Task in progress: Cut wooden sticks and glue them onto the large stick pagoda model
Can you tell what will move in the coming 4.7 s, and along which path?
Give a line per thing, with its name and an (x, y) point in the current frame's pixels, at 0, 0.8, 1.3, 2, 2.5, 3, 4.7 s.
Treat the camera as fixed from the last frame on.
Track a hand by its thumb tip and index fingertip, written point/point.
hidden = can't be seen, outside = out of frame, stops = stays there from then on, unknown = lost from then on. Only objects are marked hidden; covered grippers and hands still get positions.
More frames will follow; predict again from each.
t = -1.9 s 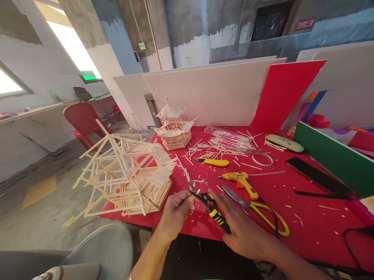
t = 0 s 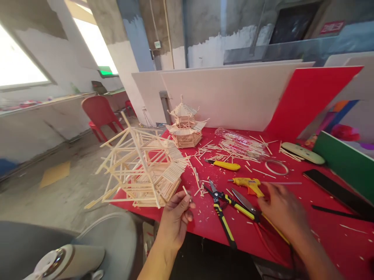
yellow hot glue gun: (252, 184) (269, 181) (221, 177) (198, 171) (195, 168) (262, 181) (266, 183)
short wooden stick: (187, 194) (172, 189) (174, 187) (174, 186) (173, 186) (198, 199) (206, 200)
left hand: (190, 197)/(187, 194) (171, 184)/(170, 189) (170, 182)/(172, 190) (170, 182)/(171, 188) (170, 182)/(170, 189) (201, 203)/(198, 201) (209, 201)/(209, 203)
right hand: (258, 197)/(262, 186) (262, 198)/(264, 191) (222, 193)/(218, 185) (199, 182)/(200, 181) (197, 178)/(198, 177) (265, 183)/(263, 184) (278, 238)/(261, 207)

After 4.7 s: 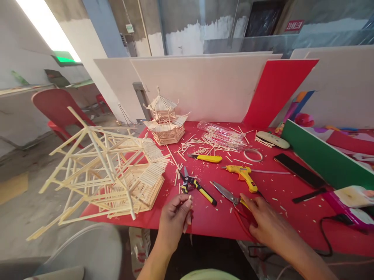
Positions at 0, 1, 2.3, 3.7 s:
scissors with yellow and red handles: (238, 202) (216, 207) (221, 213) (241, 196)
short wooden stick: (189, 199) (188, 207) (189, 211) (193, 203)
left hand: (192, 200)/(192, 202) (190, 204)/(195, 204) (195, 210)/(199, 223) (197, 202)/(192, 204)
right hand: (256, 221)/(241, 195) (209, 226)/(204, 199) (220, 231)/(205, 209) (241, 209)/(236, 191)

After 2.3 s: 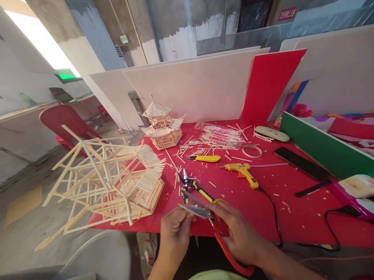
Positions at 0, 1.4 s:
scissors with yellow and red handles: (210, 214) (235, 194)
short wooden stick: (187, 213) (190, 205)
left hand: (192, 211)/(197, 224) (193, 204)/(190, 206)
right hand: (219, 232)/(204, 210) (241, 208)/(236, 190)

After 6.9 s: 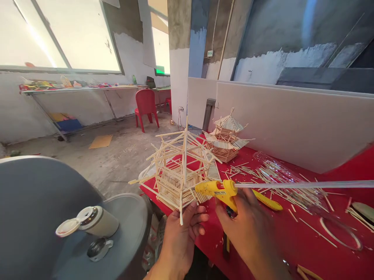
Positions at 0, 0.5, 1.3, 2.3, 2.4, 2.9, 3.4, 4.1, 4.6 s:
yellow hot glue gun: (223, 191) (223, 192) (222, 193) (224, 193) (227, 196) (230, 206) (232, 209) (246, 210) (245, 208)
right hand: (222, 200)/(225, 197) (223, 198)/(226, 193) (224, 199)/(226, 192) (225, 200)/(230, 196) (226, 204)/(233, 201) (232, 213)/(235, 202) (234, 217)/(237, 204) (236, 218)/(246, 207) (236, 217)/(247, 211)

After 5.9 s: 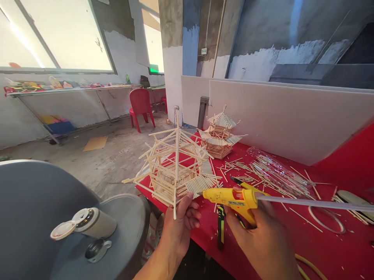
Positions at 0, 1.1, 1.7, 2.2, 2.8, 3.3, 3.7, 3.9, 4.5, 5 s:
yellow hot glue gun: (238, 200) (311, 238) stops
short wooden stick: hidden hidden hidden hidden (227, 174) (227, 220) (221, 225) (220, 221) (220, 225) (216, 219)
left hand: (195, 194)/(192, 200) (251, 239)/(243, 244) (218, 220)/(220, 218) (214, 200)/(213, 197) (210, 207)/(216, 211) (212, 227)/(221, 224) (213, 233)/(214, 226) (211, 231)/(212, 220) (210, 230)/(215, 218) (211, 233)/(214, 215)

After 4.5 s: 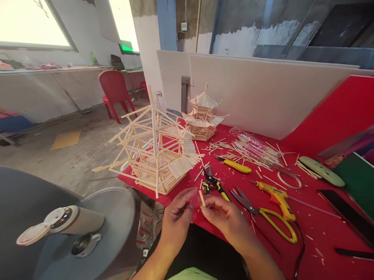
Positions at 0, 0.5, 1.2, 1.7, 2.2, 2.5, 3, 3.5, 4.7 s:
short wooden stick: (202, 199) (199, 195) (182, 203) (183, 201) (180, 196) (190, 203) (181, 202) (176, 196) (174, 180)
left hand: (193, 206)/(199, 194) (194, 208)/(197, 192) (186, 197)/(187, 206) (187, 195)/(188, 194) (180, 191)/(183, 195) (194, 204)/(198, 214) (188, 203)/(191, 206) (181, 200)/(183, 199) (177, 181)/(176, 187)
right hand: (204, 206)/(201, 208) (200, 201)/(201, 201) (207, 194)/(210, 204) (194, 212)/(200, 216) (196, 205)/(198, 217) (203, 207)/(193, 189) (230, 189)/(227, 177) (233, 184)/(234, 177) (179, 188)/(180, 197)

